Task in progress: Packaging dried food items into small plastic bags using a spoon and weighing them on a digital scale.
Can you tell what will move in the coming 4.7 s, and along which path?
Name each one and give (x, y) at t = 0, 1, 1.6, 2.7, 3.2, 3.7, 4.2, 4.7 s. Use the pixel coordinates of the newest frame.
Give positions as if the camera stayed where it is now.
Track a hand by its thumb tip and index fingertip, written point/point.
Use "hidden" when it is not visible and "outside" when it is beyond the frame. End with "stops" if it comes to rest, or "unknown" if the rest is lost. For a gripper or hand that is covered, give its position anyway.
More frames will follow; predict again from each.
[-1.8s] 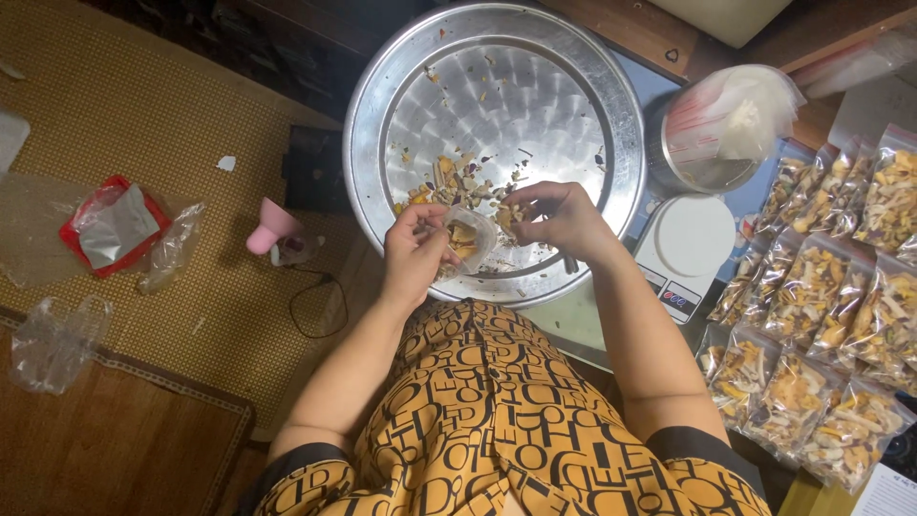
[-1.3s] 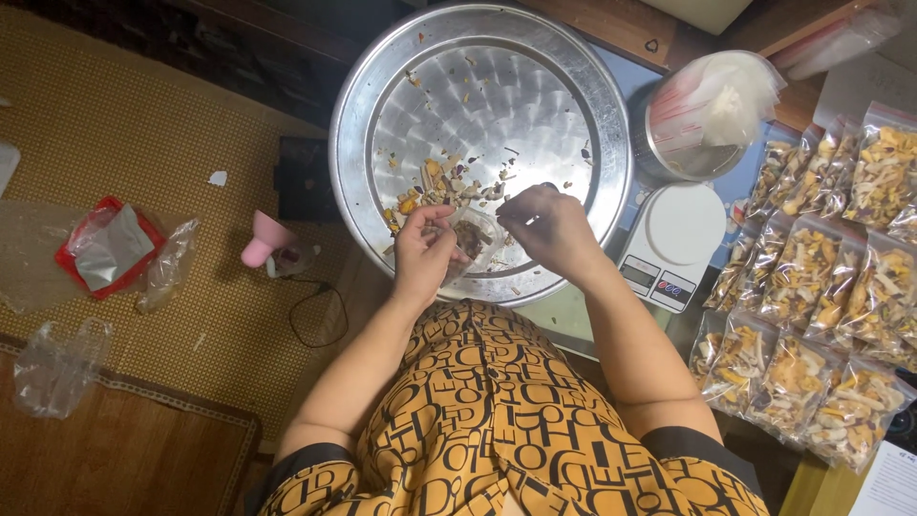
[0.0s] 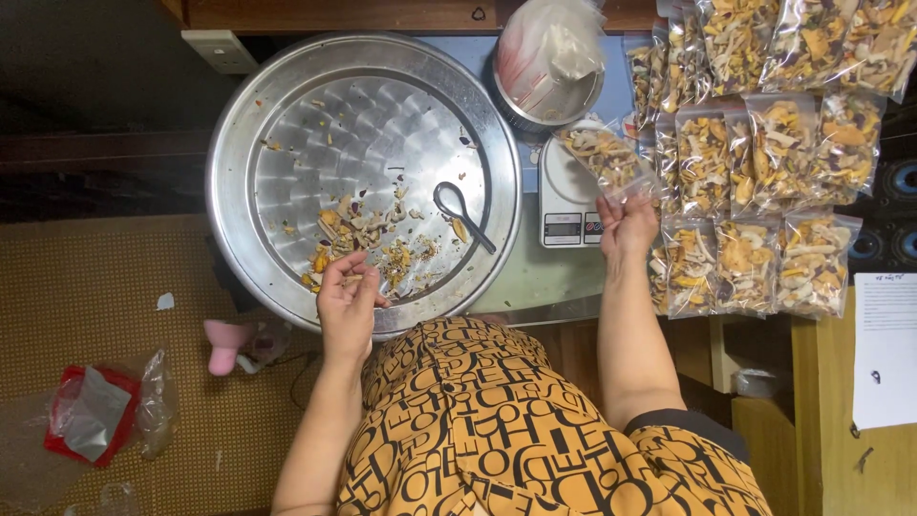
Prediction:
clear zip bag of dried food: (605, 158) (593, 180) (593, 180) (593, 180) (580, 194) (435, 313) (425, 322) (434, 337)
left hand: (374, 270)/(364, 254) (375, 274)/(367, 259) (379, 277)/(369, 261) (322, 288)/(312, 277) (339, 289)/(329, 273) (419, 314)/(430, 279) (382, 303)/(405, 310) (408, 323)/(416, 317)
right hand: (639, 197)/(641, 186) (604, 246)/(604, 238) (597, 246)/(596, 241) (595, 217)/(598, 223) (597, 214)/(597, 214) (478, 309)/(469, 313) (455, 318)/(452, 266) (454, 307)/(454, 302)

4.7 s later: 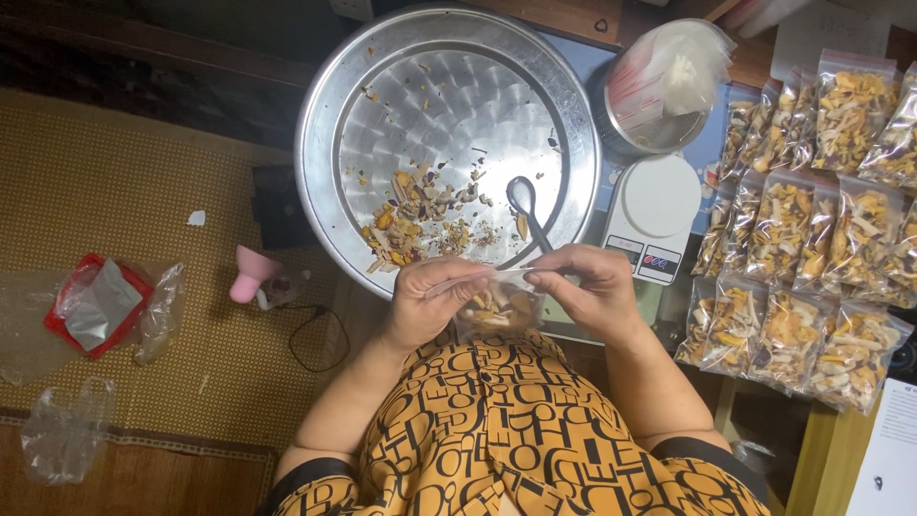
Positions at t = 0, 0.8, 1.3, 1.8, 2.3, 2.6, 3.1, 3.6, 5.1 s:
left hand: (477, 282)/(488, 277) (483, 296)/(489, 285) (487, 306)/(493, 290) (483, 310)/(491, 298) (464, 293)/(468, 282) (468, 292)/(468, 282) (480, 295)/(486, 286) (481, 294)/(489, 288) (481, 296)/(480, 254)
right hand: (529, 278)/(530, 272) (513, 287)/(515, 282) (513, 298)/(510, 292) (509, 305)/(509, 300) (516, 285)/(519, 277) (514, 289)/(518, 281) (512, 293)/(516, 285) (508, 297)/(508, 296) (500, 289)/(499, 290)

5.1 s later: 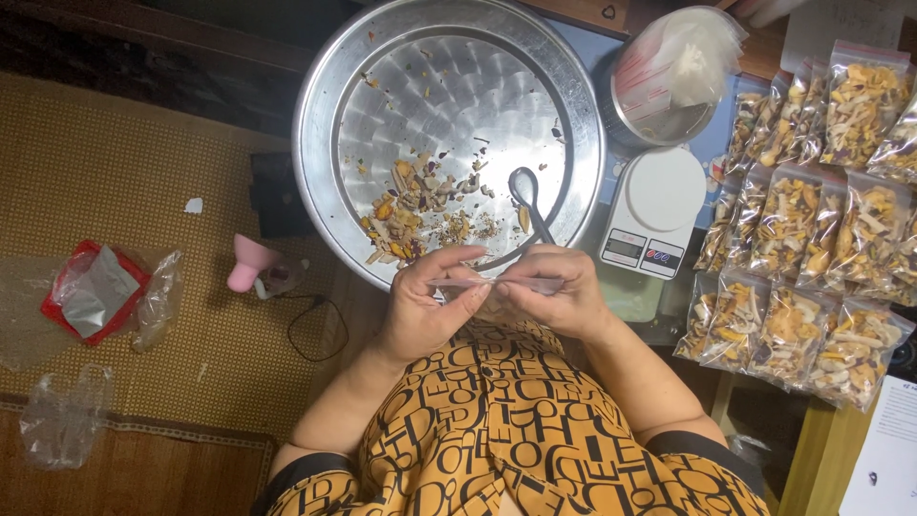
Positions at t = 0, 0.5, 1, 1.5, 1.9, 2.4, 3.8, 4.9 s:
clear zip bag of dried food: (494, 298) (494, 291) (488, 261) (469, 238) (465, 229) (511, 249) (783, 339) (783, 339)
left hand: (484, 293)/(483, 251) (482, 279)/(460, 224) (481, 302)/(486, 257) (480, 272)/(461, 239) (437, 246)/(435, 239) (474, 256)/(472, 232) (608, 276)/(607, 276) (411, 275)/(409, 278)
right hand: (504, 286)/(502, 287) (499, 283)/(500, 280) (516, 228)/(521, 227) (476, 271)/(479, 253) (476, 276)/(476, 252) (508, 295)/(498, 271) (766, 396)/(785, 408) (650, 116)/(664, 104)

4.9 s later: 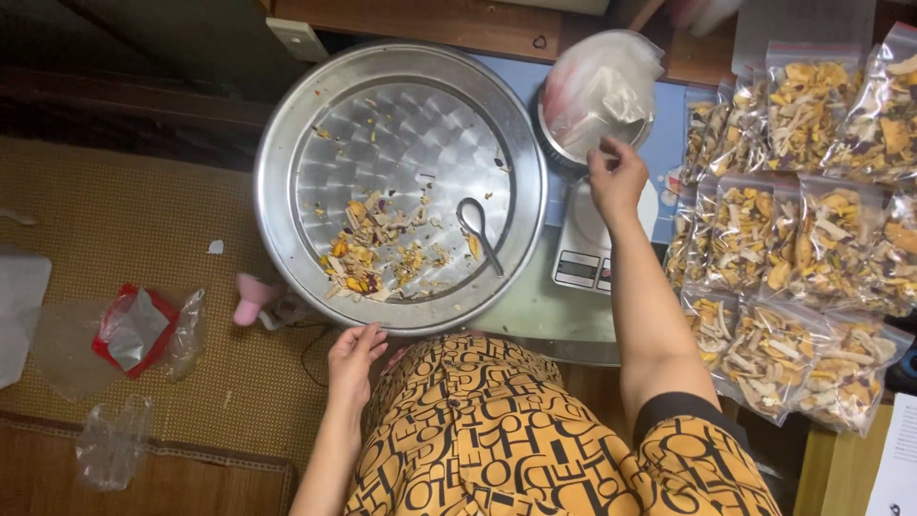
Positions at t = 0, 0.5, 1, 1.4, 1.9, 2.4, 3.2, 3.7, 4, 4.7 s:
small clear zip bag: hidden (590, 179) (408, 249) (409, 267) (396, 297) (359, 318) (348, 359) (385, 340) (391, 336) (400, 332)
left hand: (373, 327)/(374, 329) (370, 317)/(366, 309) (411, 307)/(396, 284) (398, 306)/(395, 316) (421, 309)/(407, 324) (337, 341)/(344, 335) (341, 334)/(327, 302) (374, 330)/(368, 301) (376, 314)/(374, 295) (387, 303)/(387, 281)
right hand: (591, 152)/(604, 139) (584, 205)/(584, 209) (407, 292)/(407, 290) (395, 325)/(400, 289) (418, 322)/(403, 309) (400, 313)/(393, 304) (326, 298)/(331, 259) (393, 304)/(377, 281) (385, 281)/(387, 258) (404, 334)/(395, 299)

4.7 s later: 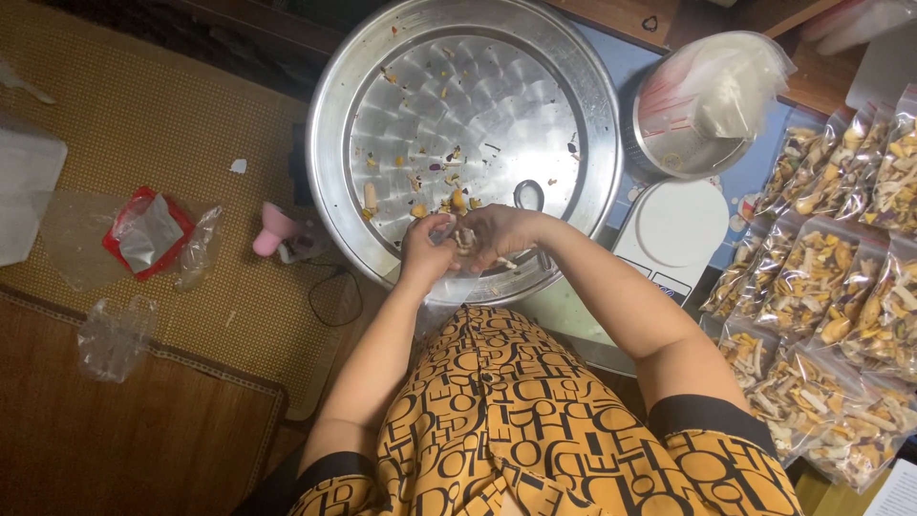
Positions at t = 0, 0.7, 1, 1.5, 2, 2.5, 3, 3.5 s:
small clear zip bag: (456, 272) (452, 266) (429, 263) (366, 285) (353, 298) (361, 298) (378, 299) (402, 283)
left hand: (449, 240)/(450, 218) (444, 235)/(439, 219) (409, 253)/(405, 225) (345, 285)/(338, 255) (335, 302)/(324, 271) (342, 301)/(334, 270) (356, 296)/(352, 266) (380, 277)/(379, 247)
right hand: (472, 277)/(460, 238) (458, 244)/(451, 208) (487, 193)/(475, 174) (424, 234)/(428, 225) (366, 225)/(364, 194) (406, 204)/(403, 183) (444, 276)/(442, 219) (457, 254)/(448, 231)

